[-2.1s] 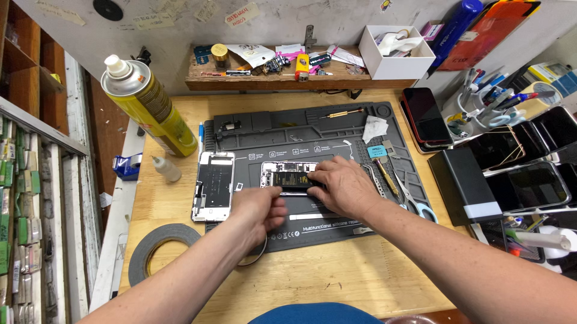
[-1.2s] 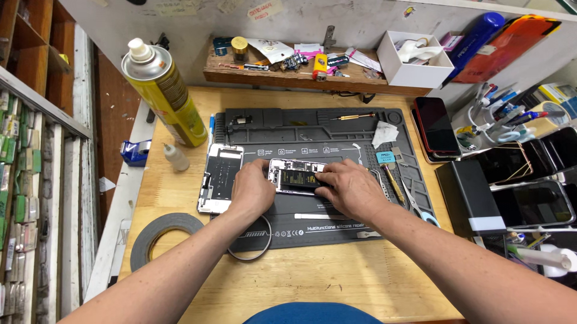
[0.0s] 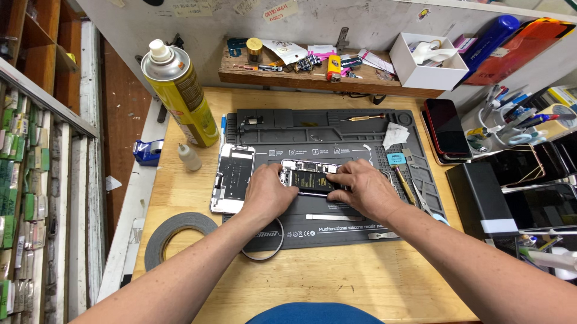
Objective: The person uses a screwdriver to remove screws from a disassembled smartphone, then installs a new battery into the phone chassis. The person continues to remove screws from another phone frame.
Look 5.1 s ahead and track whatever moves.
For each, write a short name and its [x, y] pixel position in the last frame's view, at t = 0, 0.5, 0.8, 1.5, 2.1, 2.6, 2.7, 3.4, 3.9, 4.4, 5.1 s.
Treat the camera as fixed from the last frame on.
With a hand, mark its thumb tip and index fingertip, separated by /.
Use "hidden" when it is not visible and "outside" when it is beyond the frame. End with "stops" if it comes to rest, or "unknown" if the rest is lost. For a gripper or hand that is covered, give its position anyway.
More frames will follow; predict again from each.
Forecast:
open phone chassis with black battery: [312, 178] [312, 178] [312, 178] [312, 165] [318, 173] [317, 165] [317, 166] [312, 166] [313, 167] [315, 171] [316, 177]
left hand: [292, 190]/[278, 170] [289, 186]/[278, 166] [291, 184]/[279, 169] [302, 162]/[306, 159] [309, 161]/[310, 158] [308, 161]/[311, 161] [309, 164]/[311, 162] [312, 169]/[309, 163] [309, 164]/[306, 162] [312, 163]/[313, 161] [302, 158]/[306, 158]
right hand: [330, 201]/[328, 176] [328, 198]/[328, 178] [322, 208]/[325, 152] [322, 188]/[332, 148] [328, 177]/[323, 169] [334, 166]/[323, 162] [339, 166]/[325, 163] [328, 181]/[320, 162] [327, 179]/[320, 166] [330, 183]/[322, 171] [332, 188]/[324, 178]

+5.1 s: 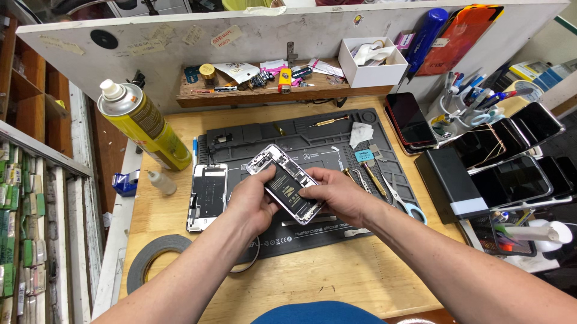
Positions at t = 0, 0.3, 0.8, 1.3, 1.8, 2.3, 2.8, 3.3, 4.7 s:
left hand: [271, 167]/[277, 167] [275, 167]/[278, 166] [287, 164]/[290, 163] [280, 166]/[283, 163] [259, 159]/[270, 160] [258, 162]/[267, 166] [264, 160]/[267, 163] [268, 159]/[268, 164] [281, 173]/[275, 170]
right hand: [300, 191]/[294, 184] [301, 192]/[294, 184] [298, 190]/[293, 186] [295, 191]/[291, 190] [294, 189]/[291, 190] [292, 193]/[290, 194] [290, 196]/[286, 195] [290, 198]/[285, 196] [287, 199]/[281, 197]

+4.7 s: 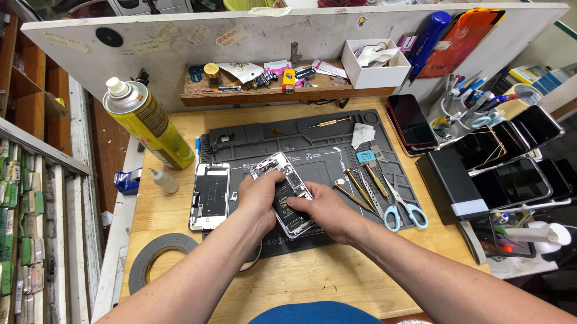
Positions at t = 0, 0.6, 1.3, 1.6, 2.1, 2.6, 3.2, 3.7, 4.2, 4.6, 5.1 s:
open phone chassis with black battery: [285, 194] [283, 195] [288, 184] [292, 182] [283, 190] [291, 165] [284, 190] [280, 193] [275, 182] [277, 202] [271, 193]
left hand: [282, 173]/[275, 170] [281, 174]/[271, 172] [285, 171]/[281, 169] [280, 171]/[279, 163] [262, 192]/[269, 188] [252, 197]/[253, 194] [230, 208]/[234, 210] [233, 210]/[236, 210] [256, 194]/[259, 193] [266, 199]/[274, 200] [268, 195]/[271, 199]
right hand: [288, 200]/[282, 197] [286, 201]/[283, 199] [292, 196]/[295, 155] [294, 191]/[300, 152] [288, 216]/[293, 158] [304, 192]/[299, 144] [304, 210]/[284, 165] [300, 213]/[281, 171] [282, 208]/[282, 163] [296, 178]/[299, 170] [280, 203]/[288, 190]

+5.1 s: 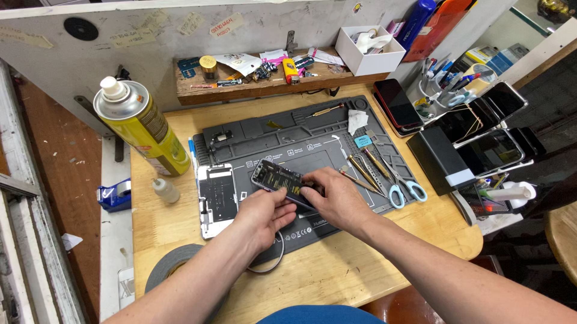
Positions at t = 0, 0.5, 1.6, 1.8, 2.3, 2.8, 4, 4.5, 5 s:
open phone chassis with black battery: [288, 185] [291, 184] [297, 181] [298, 180] [297, 178] [299, 182] [307, 179] stops
small SIM card tray: [243, 195] [243, 195] [243, 195] hidden hidden hidden [333, 158] [316, 161] [314, 164]
left hand: [282, 188]/[285, 192] [285, 191]/[286, 193] [284, 204]/[288, 207] [261, 193]/[262, 188] [234, 192]/[237, 190] [236, 195]/[236, 189] [308, 203]/[296, 167] [305, 196]/[306, 172] [304, 195]/[306, 168]
right hand: [302, 193]/[304, 180] [309, 210]/[308, 159] [321, 200]/[304, 152] [319, 187]/[307, 149] [320, 169]/[317, 158] [320, 190]/[318, 187] [338, 152]/[336, 152] [325, 158]/[322, 155] [325, 167]/[320, 162]

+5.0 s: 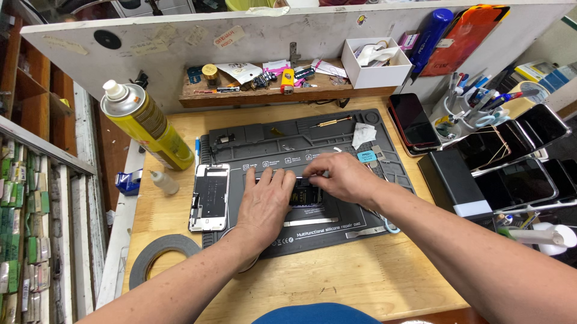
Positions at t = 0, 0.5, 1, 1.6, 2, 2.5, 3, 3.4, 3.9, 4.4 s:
open phone chassis with black battery: [289, 192] [289, 191] [291, 189] [284, 191] [282, 189] [283, 190] [304, 142] [311, 127] [321, 130] [321, 130]
white phone screen assembly: [210, 197] [210, 197] [210, 197] [210, 197] [207, 197] [209, 197] [209, 196] [219, 194] [275, 187] [265, 193]
left hand: [286, 205]/[289, 179] [287, 205]/[289, 181] [289, 211]/[288, 176] [235, 207]/[226, 195] [207, 198]/[186, 196] [221, 202]/[193, 189] [210, 202]/[205, 193] [222, 200]/[217, 192] [274, 194]/[268, 185] [262, 196]/[259, 190]
right hand: [310, 180]/[306, 174] [315, 178]/[307, 168] [318, 208]/[319, 155] [306, 212]/[302, 165] [299, 210]/[295, 167] [295, 212]/[290, 163] [314, 161]/[319, 122] [317, 149]/[324, 117] [289, 180]/[285, 182] [310, 220]/[308, 218]

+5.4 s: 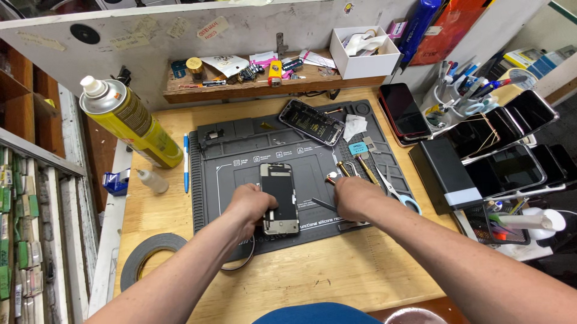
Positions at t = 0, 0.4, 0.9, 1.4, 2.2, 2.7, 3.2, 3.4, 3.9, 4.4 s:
small black flex cable with earpiece module: [212, 136] [212, 136] [217, 133] [216, 135] [271, 189] [272, 182] [279, 173] stops
gold precision screwdriver with red cap: [337, 184] [336, 184] [328, 183] [326, 183] [328, 182] [335, 178] [343, 174] stops
left hand: [276, 202]/[269, 197] [271, 197]/[251, 188] [205, 133]/[204, 131] [206, 139]/[203, 138] [270, 194]/[265, 185] [267, 188]/[260, 158] [274, 180]/[271, 148] [274, 179]/[267, 153] [276, 180]/[269, 163] [277, 179]/[270, 165]
right hand: [344, 210]/[342, 204] [337, 188]/[341, 182] [329, 187]/[334, 182] [327, 188]/[333, 184] [327, 188]/[333, 184] [296, 184]/[300, 166] [286, 179]/[289, 170] stops

